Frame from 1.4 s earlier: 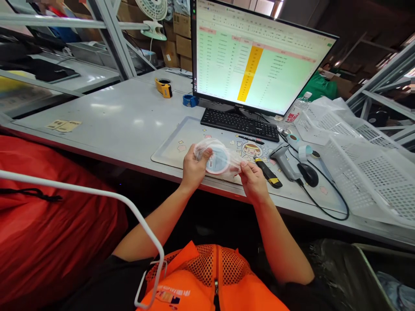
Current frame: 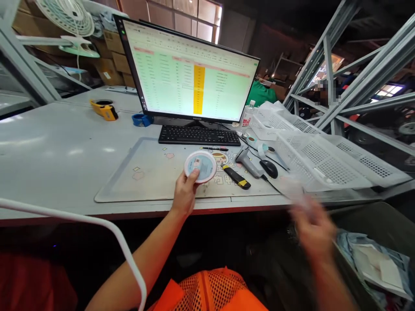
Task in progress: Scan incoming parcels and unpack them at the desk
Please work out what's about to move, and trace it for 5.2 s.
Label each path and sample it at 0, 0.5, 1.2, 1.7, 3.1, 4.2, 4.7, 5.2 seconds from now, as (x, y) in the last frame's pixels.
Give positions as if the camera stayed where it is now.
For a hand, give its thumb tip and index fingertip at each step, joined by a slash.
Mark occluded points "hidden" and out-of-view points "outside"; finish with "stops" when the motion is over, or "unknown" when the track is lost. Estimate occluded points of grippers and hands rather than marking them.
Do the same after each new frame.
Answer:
round white jar: (200, 167) (193, 171) (179, 172) (178, 172) (194, 157) (199, 147) (200, 147) (201, 153)
gray barcode scanner: (248, 162) (248, 162) (224, 172) (206, 179) (246, 167) stops
left hand: (200, 169)/(200, 167) (195, 173)/(187, 163) (181, 165)/(176, 167) (180, 164)/(177, 166) (185, 141)/(192, 143) (189, 147)/(189, 151) (191, 150)/(189, 149) (197, 155)/(201, 143)

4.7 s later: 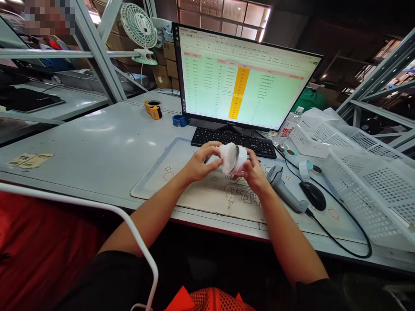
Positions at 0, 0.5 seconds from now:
left hand: (223, 161)/(221, 158) (229, 167)/(235, 153)
right hand: (247, 161)/(238, 150) (246, 159)/(231, 155)

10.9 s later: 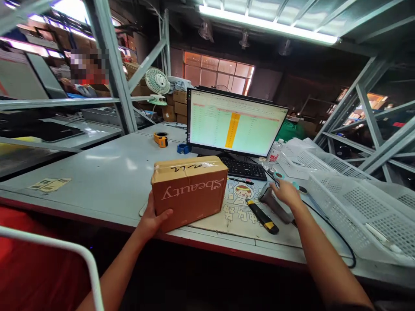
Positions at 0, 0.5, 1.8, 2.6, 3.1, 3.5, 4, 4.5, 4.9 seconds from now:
brown Sbeauty cardboard box: (190, 192) (189, 192) (191, 193) (191, 192) (192, 185) (202, 198) (207, 203) (179, 189) (179, 186)
yellow and black utility knife: (263, 217) (263, 217) (263, 217) (263, 217) (262, 209) (254, 206) (247, 228) (268, 198) (225, 165)
left hand: (173, 207)/(163, 188) (173, 205)/(164, 190) (173, 205)/(162, 187) (173, 205)/(161, 184) (178, 205)/(180, 163) (196, 214)/(202, 174) (199, 219)/(203, 179) (157, 213)/(137, 179) (166, 200)/(161, 184)
right hand: (268, 184)/(272, 183) (248, 177)/(251, 175) (243, 179)/(242, 174) (248, 182)/(246, 177) (261, 208)/(256, 198) (251, 202)/(242, 176) (253, 235)/(241, 201) (257, 185)/(254, 177) (218, 157)/(225, 167)

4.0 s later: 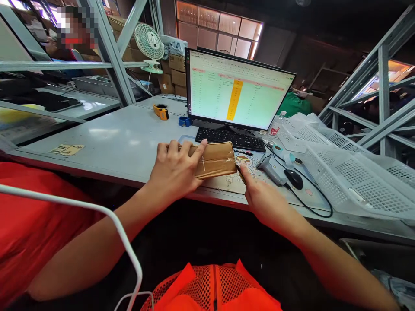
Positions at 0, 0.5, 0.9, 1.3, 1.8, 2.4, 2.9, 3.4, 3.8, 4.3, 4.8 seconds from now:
brown Sbeauty cardboard box: (209, 161) (183, 152) (183, 151) (183, 151) (183, 152) (190, 156) (191, 159) (190, 155) (196, 156) (194, 159) (196, 156)
yellow and black utility knife: (242, 172) (260, 156) (224, 130) (222, 132) (234, 149) (231, 123) (152, 118) (243, 143) (239, 173) stops
left hand: (202, 175)/(205, 141) (166, 171)/(144, 144) (173, 162)/(165, 151) (173, 163)/(164, 153) (173, 164)/(164, 154) (172, 167)/(173, 154) (172, 170)/(173, 152) (167, 160)/(157, 137) (196, 145)/(187, 134) (194, 148)/(185, 140) (197, 150)/(187, 140)
right hand: (248, 187)/(239, 163) (254, 151)/(252, 144) (219, 126)/(225, 135) (218, 127)/(221, 137) (221, 133)/(221, 145) (225, 121)/(230, 128) (169, 126)/(177, 128) (242, 147)/(247, 149) (240, 172)/(239, 169) (190, 136)/(193, 134) (198, 123)/(199, 123)

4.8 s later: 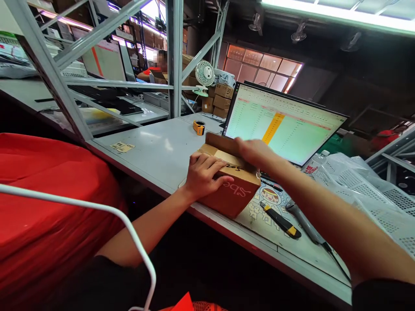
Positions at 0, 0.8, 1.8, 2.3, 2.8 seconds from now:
brown Sbeauty cardboard box: (227, 180) (225, 184) (225, 177) (223, 184) (225, 189)
right hand: (238, 149)/(238, 149) (230, 144)/(236, 160) (274, 173)/(257, 167) (267, 176)/(267, 173) (239, 223)/(242, 199)

